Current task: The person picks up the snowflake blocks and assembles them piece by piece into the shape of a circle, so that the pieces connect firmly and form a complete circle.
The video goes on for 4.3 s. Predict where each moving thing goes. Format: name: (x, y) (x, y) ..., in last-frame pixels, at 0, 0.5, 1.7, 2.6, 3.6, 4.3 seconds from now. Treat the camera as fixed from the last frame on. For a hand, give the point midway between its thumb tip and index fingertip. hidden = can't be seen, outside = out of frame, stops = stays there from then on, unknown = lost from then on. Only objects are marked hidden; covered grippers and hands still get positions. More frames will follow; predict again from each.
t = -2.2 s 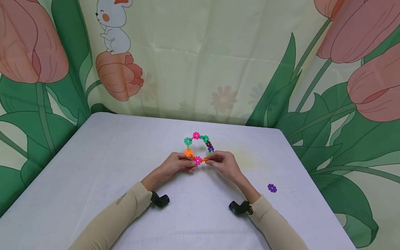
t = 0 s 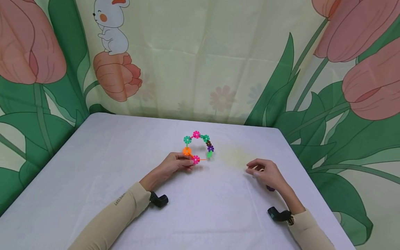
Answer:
purple snowflake block: (271, 187) (271, 187) (268, 183) (245, 170) (216, 161) (208, 159)
right hand: (250, 170) (266, 179) (270, 183) (251, 170) (220, 161) (211, 159)

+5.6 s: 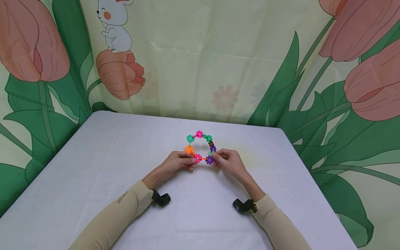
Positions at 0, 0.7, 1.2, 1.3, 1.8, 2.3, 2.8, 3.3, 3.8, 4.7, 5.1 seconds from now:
purple snowflake block: (210, 160) (210, 160) (207, 160) (207, 160) (206, 160) (206, 160) (206, 160) (204, 160) (200, 161) stops
right hand: (214, 157) (218, 150) (220, 151) (220, 151) (220, 152) (219, 152) (219, 153) (218, 154) (214, 157) (213, 162) (213, 161)

